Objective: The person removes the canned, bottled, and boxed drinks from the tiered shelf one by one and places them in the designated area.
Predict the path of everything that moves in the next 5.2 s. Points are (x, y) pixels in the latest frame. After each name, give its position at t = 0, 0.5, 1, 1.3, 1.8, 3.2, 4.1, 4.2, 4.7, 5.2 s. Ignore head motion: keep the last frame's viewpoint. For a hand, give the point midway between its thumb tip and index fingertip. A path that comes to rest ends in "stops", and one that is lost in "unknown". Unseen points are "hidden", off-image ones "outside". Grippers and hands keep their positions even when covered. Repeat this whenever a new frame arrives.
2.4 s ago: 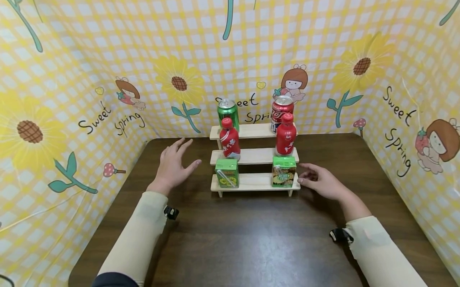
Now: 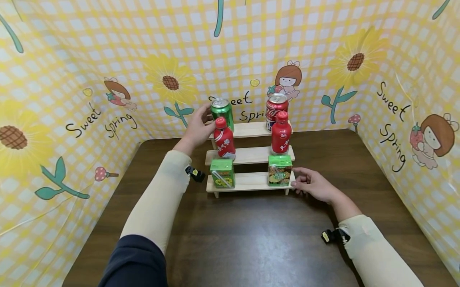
green soda can: (222, 112) (223, 113) (221, 112) (216, 113) (203, 116) (175, 146) (176, 159) (176, 159) stops
left hand: (213, 112) (213, 114) (211, 113) (206, 113) (193, 111) (166, 142) (167, 154) (167, 155) stops

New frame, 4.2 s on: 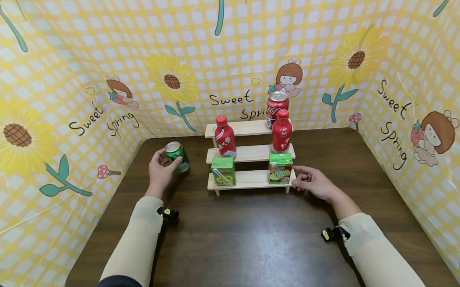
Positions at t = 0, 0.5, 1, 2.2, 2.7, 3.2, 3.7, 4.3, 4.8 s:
left hand: (168, 153) (169, 155) (169, 156) (170, 158) (169, 152) (166, 130) (182, 107) (225, 87) (260, 84)

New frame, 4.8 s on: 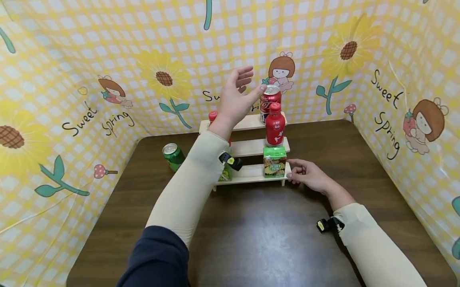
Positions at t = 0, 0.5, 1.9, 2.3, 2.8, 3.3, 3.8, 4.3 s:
red cola can: (270, 101) (270, 101) (269, 102) (268, 99) (263, 92) (257, 85) (242, 80) (221, 77)
left hand: (251, 77) (263, 81) (267, 91) (264, 88) (258, 79) (253, 72) (238, 64) (214, 59)

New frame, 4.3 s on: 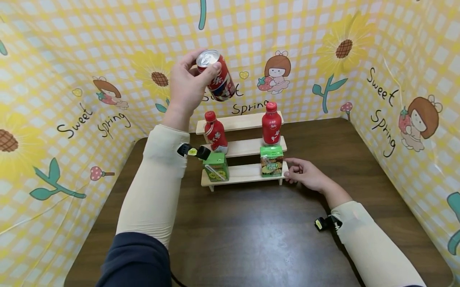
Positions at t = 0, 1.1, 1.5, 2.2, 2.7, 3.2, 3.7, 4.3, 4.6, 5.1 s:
red cola can: (216, 77) (151, 99) (131, 122) (127, 151) (136, 168) (144, 176) stops
left hand: (209, 59) (141, 84) (121, 108) (116, 139) (127, 157) (134, 166) (136, 167) (137, 167) (136, 167) (128, 159)

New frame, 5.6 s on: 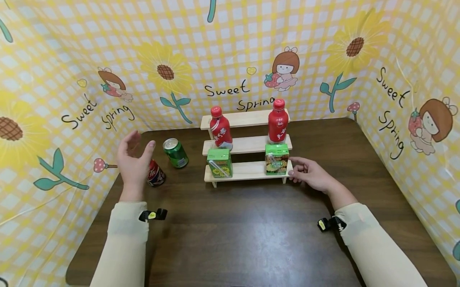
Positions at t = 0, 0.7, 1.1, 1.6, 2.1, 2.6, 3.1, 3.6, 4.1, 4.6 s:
red drink bottle: (221, 128) (221, 128) (221, 128) (221, 128) (221, 128) (220, 128) (209, 126) (187, 131) (177, 143) (176, 154)
left hand: (141, 136) (181, 122) (198, 120) (214, 120) (216, 124) (215, 123) (203, 120) (182, 127) (172, 138) (169, 147)

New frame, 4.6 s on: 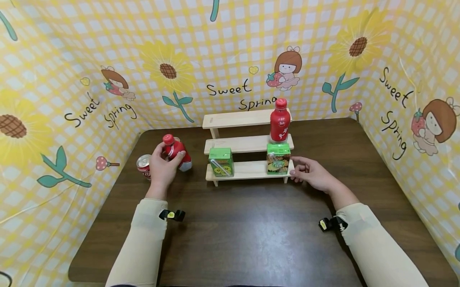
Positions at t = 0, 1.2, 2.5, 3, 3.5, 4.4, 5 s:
red drink bottle: (178, 153) (180, 164) stops
left hand: (171, 146) (174, 158) (173, 156) (168, 139) (196, 120) (252, 109) (271, 110)

